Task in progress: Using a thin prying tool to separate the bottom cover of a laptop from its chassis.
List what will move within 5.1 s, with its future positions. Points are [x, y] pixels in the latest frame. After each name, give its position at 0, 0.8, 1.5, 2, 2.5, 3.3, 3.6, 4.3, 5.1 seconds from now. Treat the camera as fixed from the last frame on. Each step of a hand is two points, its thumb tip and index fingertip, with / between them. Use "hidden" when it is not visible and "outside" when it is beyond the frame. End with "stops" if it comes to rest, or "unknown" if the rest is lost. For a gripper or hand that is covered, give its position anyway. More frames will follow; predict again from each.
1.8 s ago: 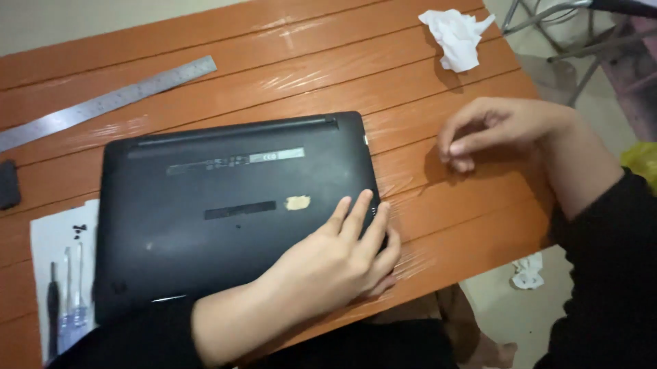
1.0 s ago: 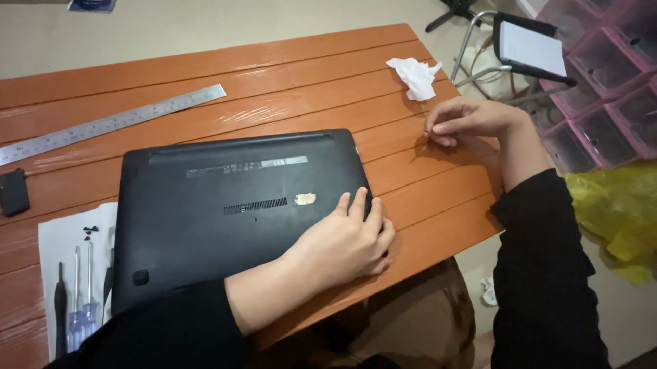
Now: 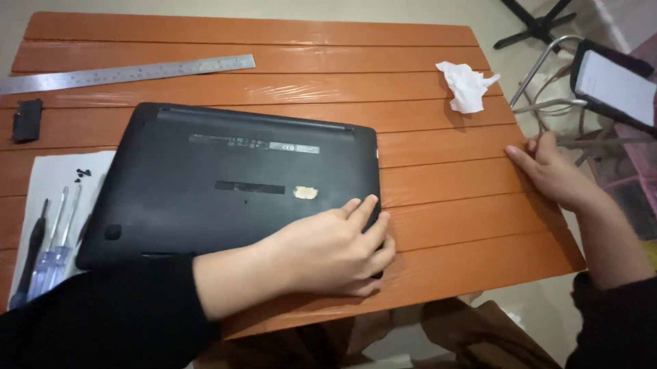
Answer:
thin metal prying tool: [540, 127] [384, 273] [397, 252] [397, 248] [396, 251] [393, 249] [393, 248] [392, 257] [387, 267]
left hand: [381, 281]/[385, 237] [385, 286]/[385, 235] [391, 253]/[383, 250] [390, 247]/[393, 248] [391, 253]/[390, 255] [390, 248]/[384, 256] [388, 250]/[385, 256] [383, 260]/[382, 259] [386, 277]/[386, 215]
right hand: [511, 147]/[530, 152] [411, 274]/[390, 270] [411, 261]/[397, 253] [408, 255]/[395, 248] [409, 258]/[393, 251] [410, 259]/[393, 251] [410, 258]/[393, 251] [427, 269]/[397, 253] [423, 268]/[394, 261]

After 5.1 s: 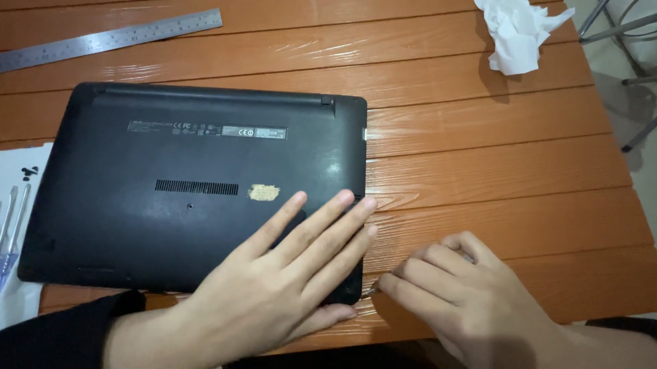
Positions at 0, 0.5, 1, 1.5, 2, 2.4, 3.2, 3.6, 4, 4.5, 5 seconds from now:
thin metal prying tool: [372, 291] [370, 290] [369, 293] [369, 280] [372, 278] [368, 286] [362, 300] [358, 302] [352, 305] [355, 296] [362, 284]
left hand: [365, 309]/[370, 227] [362, 311]/[366, 217] [363, 311]/[368, 217] [364, 310]/[367, 217] [354, 327]/[362, 210] [355, 315]/[360, 210] [356, 320]/[356, 213] [357, 319]/[359, 213] [359, 317]/[357, 213] [361, 314]/[354, 216] [360, 317]/[354, 219]
right hand: [419, 299]/[384, 282] [414, 297]/[382, 282] [406, 296]/[380, 284] [401, 290]/[376, 281] [387, 282]/[374, 273] [384, 287]/[371, 283] [379, 305]/[372, 301] [377, 304]/[364, 305] [374, 314]/[367, 298] [385, 314]/[386, 311] [397, 308]/[379, 297]

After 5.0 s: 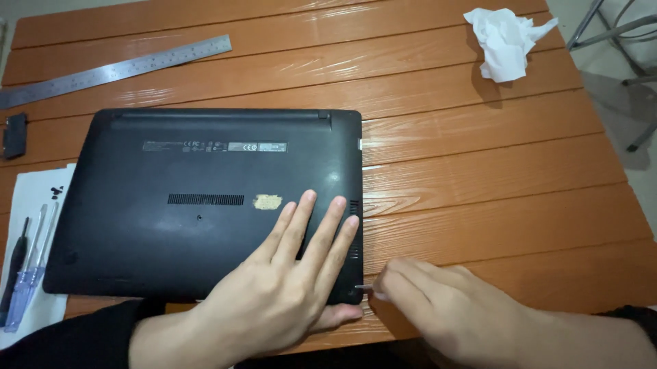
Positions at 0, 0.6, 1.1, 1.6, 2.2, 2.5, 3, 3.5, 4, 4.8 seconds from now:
thin metal prying tool: [366, 288] [363, 287] [387, 270] [384, 269] [381, 271] [380, 268] [375, 266] [365, 264] [378, 264] [386, 276]
left hand: [365, 318]/[355, 223] [364, 333]/[354, 224] [350, 307]/[349, 196] [349, 302]/[349, 196] [350, 302]/[349, 196] [348, 301]/[349, 196] [351, 297]/[348, 194] [349, 297]/[349, 190] [347, 298]/[349, 191] [355, 310]/[357, 201]
right hand: [402, 311]/[383, 300] [401, 299]/[375, 273] [406, 315]/[375, 269] [402, 296]/[371, 269] [388, 279]/[372, 271] [398, 279]/[372, 267] [399, 283]/[372, 265] [415, 285]/[387, 271] [402, 282]/[390, 268] [402, 282]/[405, 278]

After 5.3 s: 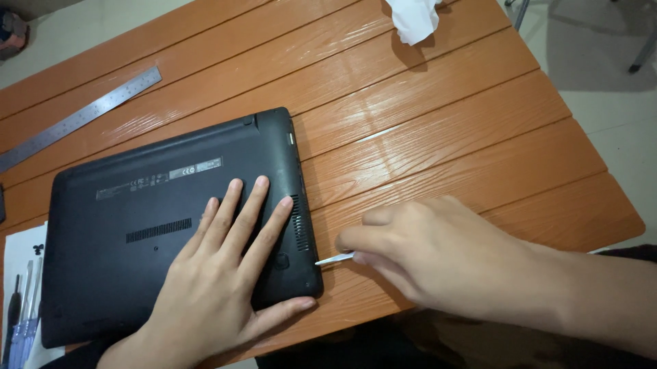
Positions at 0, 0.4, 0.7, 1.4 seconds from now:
thin metal prying tool: [339, 258] [353, 271] [346, 272] [339, 273]
left hand: [314, 303]/[288, 202] [315, 300]/[324, 264] [318, 296]/[326, 268] [320, 293]/[333, 267]
right hand: [353, 259]/[359, 259] [368, 268]/[367, 270] [363, 272]/[353, 270] [357, 272]/[349, 272]

